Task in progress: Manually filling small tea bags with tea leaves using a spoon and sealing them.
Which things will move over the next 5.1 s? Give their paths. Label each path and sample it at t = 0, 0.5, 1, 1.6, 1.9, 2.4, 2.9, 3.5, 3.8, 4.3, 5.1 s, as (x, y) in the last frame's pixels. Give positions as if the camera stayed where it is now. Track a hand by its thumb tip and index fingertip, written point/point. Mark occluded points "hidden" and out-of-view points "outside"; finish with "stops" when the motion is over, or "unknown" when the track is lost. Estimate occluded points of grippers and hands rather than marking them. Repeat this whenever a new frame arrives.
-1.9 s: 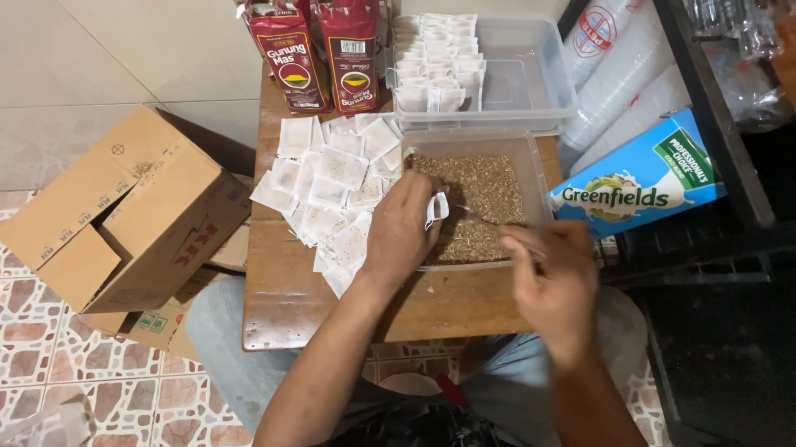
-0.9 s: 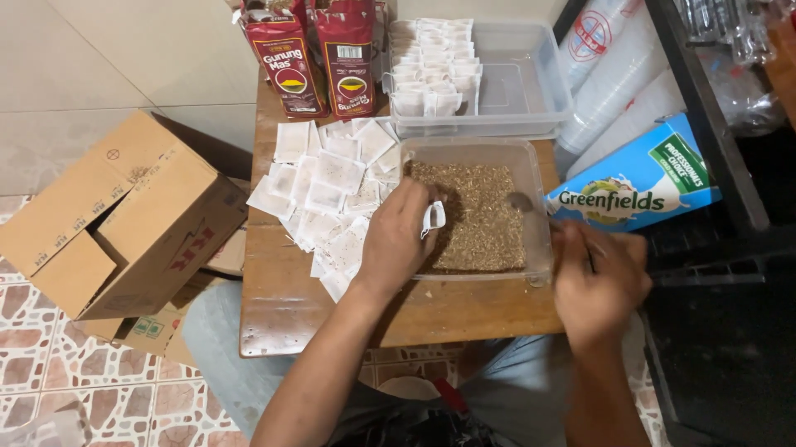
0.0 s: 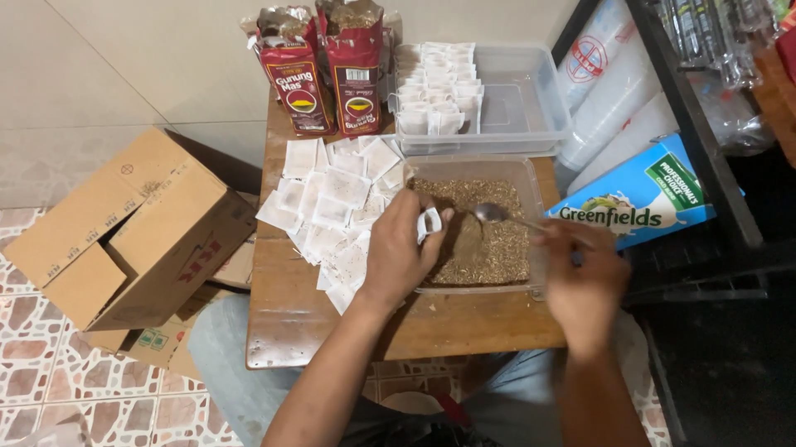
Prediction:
metal spoon: (525, 222) (542, 240) (578, 232) (540, 214) (559, 219) (555, 257) (576, 239) (543, 218) (562, 213) (559, 244) (566, 242)
small white tea bag: (429, 223) (438, 228) (460, 231) (478, 238) (470, 233) (455, 235) (461, 234) (473, 241) (461, 235) (456, 234) (454, 235)
left hand: (451, 214)/(436, 214) (456, 225)/(437, 217) (446, 239)/(455, 218) (461, 249)/(470, 226) (472, 230)/(467, 228) (433, 245)/(448, 223) (437, 243)/(452, 222) (445, 243)/(469, 224) (436, 242)/(451, 226) (429, 242)/(450, 219) (426, 236)/(448, 220)
right hand: (552, 230)/(539, 231) (574, 234)/(548, 244) (620, 216)/(594, 225) (573, 190)/(552, 239) (614, 193)/(580, 236) (584, 248)/(562, 260) (615, 223)/(590, 232) (580, 191)/(559, 229) (610, 197)/(580, 214) (584, 238)/(561, 246) (598, 232)/(575, 238)

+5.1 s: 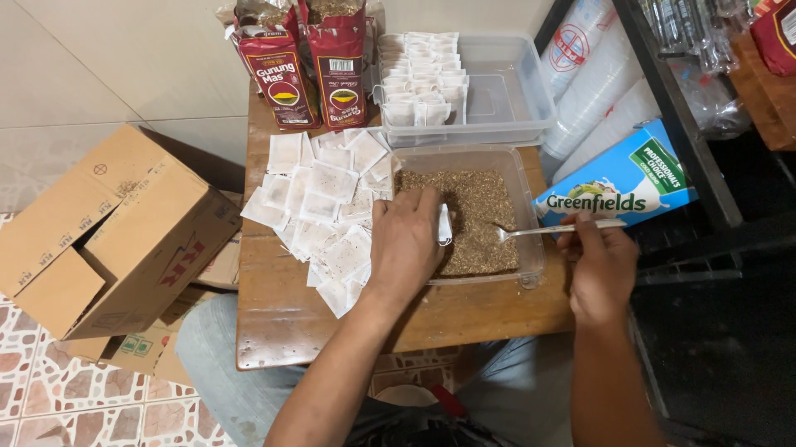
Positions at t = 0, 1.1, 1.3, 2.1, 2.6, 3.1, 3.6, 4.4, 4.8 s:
metal spoon: (553, 228) (517, 204) (538, 205) (550, 234) (558, 230) (570, 212) (525, 202) (548, 199) (507, 223)
small white tea bag: (444, 225) (464, 226) (457, 223) (447, 224) (447, 226) (457, 225) (470, 228) (442, 225) (439, 222)
left hand: (416, 227)/(437, 210) (443, 237)/(463, 210) (453, 232)/(465, 210) (454, 222)/(444, 211) (418, 232)/(442, 213) (427, 232)/(451, 210) (458, 240)/(472, 208) (462, 212)/(443, 215) (462, 213)/(444, 211)
right hand: (584, 217)/(563, 224) (543, 172)/(522, 201) (581, 182)/(555, 204) (576, 227)/(553, 234) (591, 218)/(570, 224) (607, 191)/(584, 207) (552, 174)/(532, 192) (584, 196)/(560, 208) (524, 232)/(516, 226)

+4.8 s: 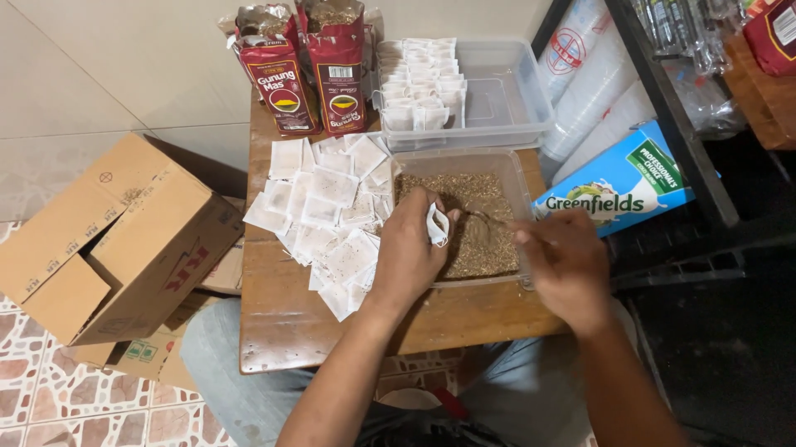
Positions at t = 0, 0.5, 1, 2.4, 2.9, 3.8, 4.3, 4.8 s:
metal spoon: (504, 225) (497, 225) (514, 188) (485, 213) (476, 172) (490, 243) (505, 244) (521, 206)
left hand: (459, 215)/(442, 214) (462, 218)/(446, 215) (447, 224)/(444, 218) (441, 224)/(445, 213) (439, 210)/(431, 203) (445, 211)/(435, 203) (447, 225)/(434, 202) (456, 216)/(444, 213)
right hand: (521, 234)/(513, 228) (508, 232)/(498, 221) (517, 188)/(513, 190) (485, 215)/(471, 216) (481, 186)/(470, 176) (506, 252)/(493, 246) (527, 255)/(517, 243) (523, 215)/(516, 212)

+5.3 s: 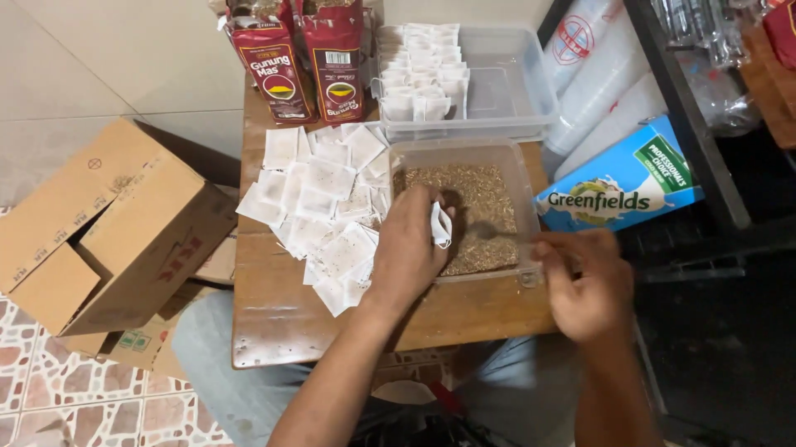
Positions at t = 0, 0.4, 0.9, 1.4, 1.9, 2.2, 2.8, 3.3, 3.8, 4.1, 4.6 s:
metal spoon: (520, 237) (513, 242) (566, 244) (566, 244) (558, 215) (523, 208) (550, 226) (560, 241) (577, 211) (557, 202) (562, 206)
small white tea bag: (440, 225) (444, 226) (446, 227) (446, 222) (464, 229) (470, 227) (443, 228) (446, 229) (469, 227) stops
left hand: (455, 213)/(445, 203) (453, 214)/(444, 204) (455, 217)/(446, 210) (421, 225)/(446, 204) (440, 235)/(464, 210) (459, 239)/(470, 213) (465, 220)/(451, 202) (449, 228)/(450, 209) (452, 234)/(469, 213) (469, 244)/(477, 208) (491, 232)/(486, 205)
right hand: (542, 248)/(538, 240) (524, 252)/(514, 245) (578, 245)/(575, 246) (591, 237)/(578, 236) (594, 197)/(582, 207) (558, 180)/(543, 206) (571, 222)/(564, 231) (591, 232)/(573, 235) (602, 189)/(587, 198) (571, 170)/(554, 201) (563, 165)/(549, 192)

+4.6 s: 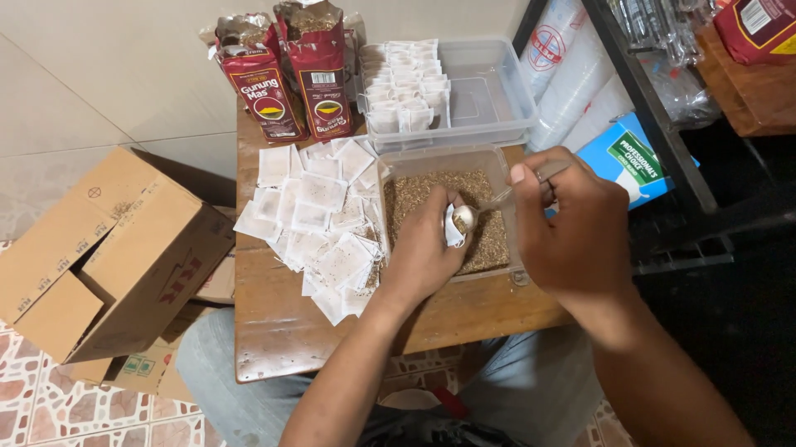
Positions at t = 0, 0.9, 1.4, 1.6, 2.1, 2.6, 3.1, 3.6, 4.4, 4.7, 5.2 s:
metal spoon: (504, 196) (519, 232) (500, 248) stops
small white tea bag: (454, 226) (423, 214) (427, 215) (439, 220) (456, 211) (459, 214) (467, 220) (458, 216) (466, 212) stops
left hand: (470, 232)/(463, 206) (457, 220)/(432, 194) (431, 205)/(434, 191) (427, 216)/(447, 192) (439, 207)/(444, 207) (444, 210)/(447, 209) (459, 213)/(461, 209) (479, 231)/(470, 205) (451, 201)/(458, 197) (461, 208)/(469, 204) (465, 219)/(463, 211)
right hand: (523, 163)/(515, 189) (534, 235)/(545, 222) (489, 248)/(506, 235) (458, 229)/(463, 222) (475, 213)/(474, 211) (481, 217)/(474, 212) (476, 207)/(468, 208) (484, 201)/(478, 199) (482, 206)/(479, 196) (483, 197)/(479, 196) (477, 209)/(473, 207)

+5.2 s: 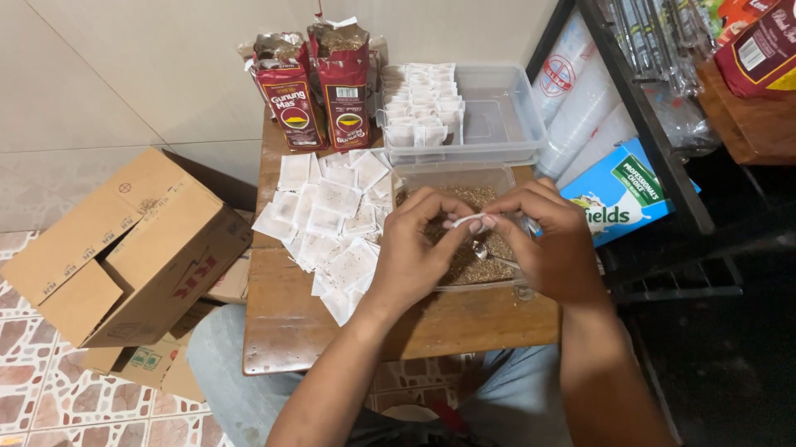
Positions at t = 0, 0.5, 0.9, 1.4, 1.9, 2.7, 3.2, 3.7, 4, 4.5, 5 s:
left hand: (473, 225)/(472, 217) (479, 240)/(478, 223) (491, 248)/(479, 208) (473, 208)/(473, 207) (473, 216)/(476, 220) (479, 240)/(474, 220) (471, 203)/(472, 201) (462, 197)/(466, 198) (468, 212)/(460, 210) (471, 211)/(471, 211) (474, 216)/(464, 212)
right hand: (485, 216)/(481, 214) (487, 215)/(483, 211) (496, 209)/(494, 203) (488, 222)/(494, 200) (486, 215)/(481, 216) (490, 205)/(491, 206) (481, 206)/(484, 194) (484, 208)/(483, 201) (478, 210)/(475, 207) stops

